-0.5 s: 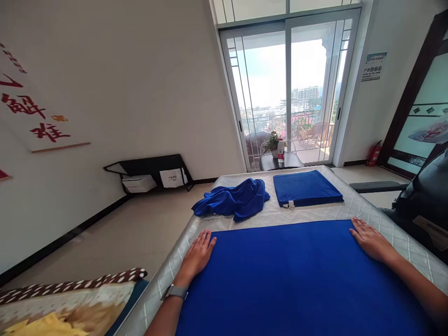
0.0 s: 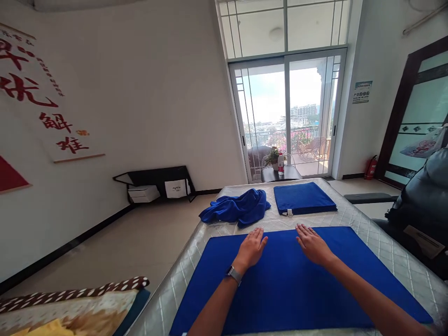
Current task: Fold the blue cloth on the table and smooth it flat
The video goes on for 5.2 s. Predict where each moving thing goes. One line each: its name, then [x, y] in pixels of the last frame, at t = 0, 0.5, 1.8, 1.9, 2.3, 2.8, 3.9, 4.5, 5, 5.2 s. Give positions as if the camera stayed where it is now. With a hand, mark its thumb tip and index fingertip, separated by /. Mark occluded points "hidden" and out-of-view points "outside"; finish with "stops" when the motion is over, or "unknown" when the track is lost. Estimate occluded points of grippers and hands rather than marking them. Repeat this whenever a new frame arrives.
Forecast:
left hand: [265, 240]/[263, 230] [285, 243]/[282, 232] [218, 247]/[214, 238] [217, 246]/[214, 238] [273, 243]/[271, 233] [285, 245]/[280, 235] [217, 246]/[214, 237] [278, 257]/[275, 244] [286, 266]/[282, 249] [262, 270]/[256, 254]
right hand: [299, 239]/[296, 228] [280, 251]/[277, 241] [341, 238]/[340, 228] [342, 238]/[341, 227] [287, 243]/[286, 231] [280, 249]/[277, 234] [348, 237]/[350, 227] [291, 256]/[288, 240] [283, 265]/[283, 248] [309, 262]/[310, 247]

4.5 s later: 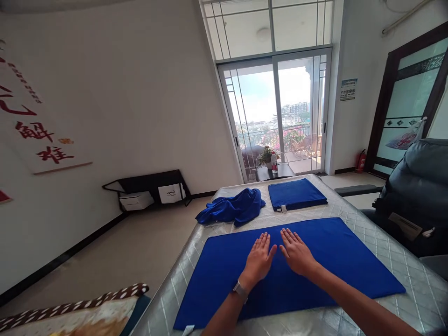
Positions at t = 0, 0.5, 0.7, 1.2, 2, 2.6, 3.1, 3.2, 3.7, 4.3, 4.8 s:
left hand: [273, 249]/[270, 237] [281, 256]/[276, 242] [258, 262]/[253, 248] [214, 280]/[211, 262] [291, 291]/[284, 262] [211, 308]/[212, 283] unknown
right hand: [284, 247]/[282, 233] [278, 256]/[278, 241] [302, 251]/[302, 238] [348, 253]/[348, 238] [281, 282]/[275, 262] [353, 280]/[348, 259] [363, 272]/[358, 254] [341, 261]/[337, 245] [277, 257]/[273, 241] [290, 250]/[291, 236] [346, 245]/[344, 233]

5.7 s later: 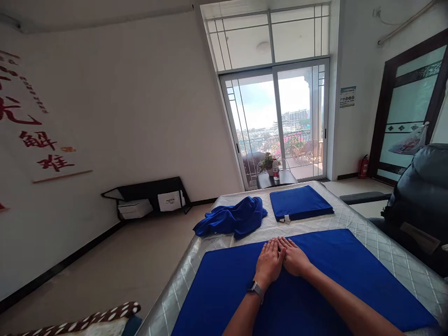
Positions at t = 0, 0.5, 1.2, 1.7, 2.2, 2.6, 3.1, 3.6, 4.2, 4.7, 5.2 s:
left hand: [284, 250]/[278, 239] [268, 252]/[264, 241] [218, 258]/[214, 248] [216, 260]/[216, 250] [220, 255]/[219, 245] [279, 254]/[280, 242] [277, 256]/[277, 243] [214, 262]/[213, 251] [212, 261]/[210, 251] [224, 257]/[227, 246] [278, 260]/[278, 246]
right hand: [279, 255]/[274, 241] [290, 256]/[288, 245] [340, 240]/[339, 229] [340, 238]/[340, 228] [320, 239]/[315, 227] [279, 256]/[275, 242] [279, 253]/[278, 240] [339, 241]/[335, 230] [340, 239]/[341, 229] [323, 244]/[316, 228] [277, 259]/[276, 244]

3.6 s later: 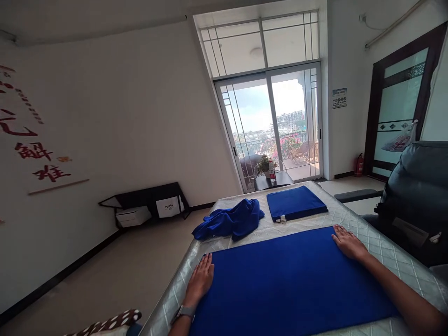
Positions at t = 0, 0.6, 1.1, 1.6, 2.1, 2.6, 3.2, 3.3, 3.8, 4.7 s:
left hand: [213, 265]/[212, 255] [211, 264]/[209, 255] [221, 259]/[225, 249] [274, 260]/[274, 246] [247, 259]/[246, 248] [209, 266]/[207, 256] [208, 263]/[206, 255] [211, 261]/[210, 252] [273, 286]/[275, 265] [195, 320]/[194, 294]
right hand: [331, 238]/[328, 228] [333, 236]/[334, 227] [316, 241]/[309, 226] [273, 258]/[272, 245] [295, 247]/[295, 236] [334, 236]/[336, 227] [335, 234]/[336, 225] [334, 235]/[332, 224] [276, 281]/[276, 262] [361, 265]/[359, 250]

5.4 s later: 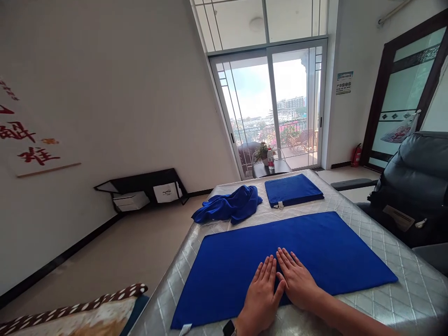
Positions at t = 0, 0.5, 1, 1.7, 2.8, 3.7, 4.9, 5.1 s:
left hand: [283, 286]/[279, 261] [196, 312]/[204, 288] unknown
right hand: [276, 275]/[274, 256] [361, 265]/[357, 246] [337, 252]/[333, 237] [275, 248]/[277, 234] [314, 229]/[313, 222] [274, 233]/[273, 223] [328, 222]/[328, 213] [328, 221]/[329, 212]

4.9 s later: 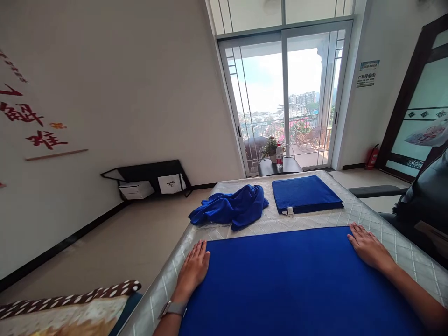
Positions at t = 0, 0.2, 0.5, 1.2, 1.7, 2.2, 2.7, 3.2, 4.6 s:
left hand: [207, 252]/[205, 241] [206, 253]/[205, 242] [215, 252]/[212, 239] [280, 252]/[279, 238] [250, 251]/[248, 238] [206, 256]/[204, 244] [205, 256]/[204, 244] [264, 265]/[266, 248] [192, 303]/[192, 278]
right hand: [351, 240]/[350, 227] [352, 239]/[351, 227] [340, 239]/[336, 225] [279, 254]/[278, 237] [309, 247]/[308, 232] [349, 240]/[350, 227] [351, 239]/[350, 227] [295, 260]/[292, 242] [374, 269]/[367, 249]

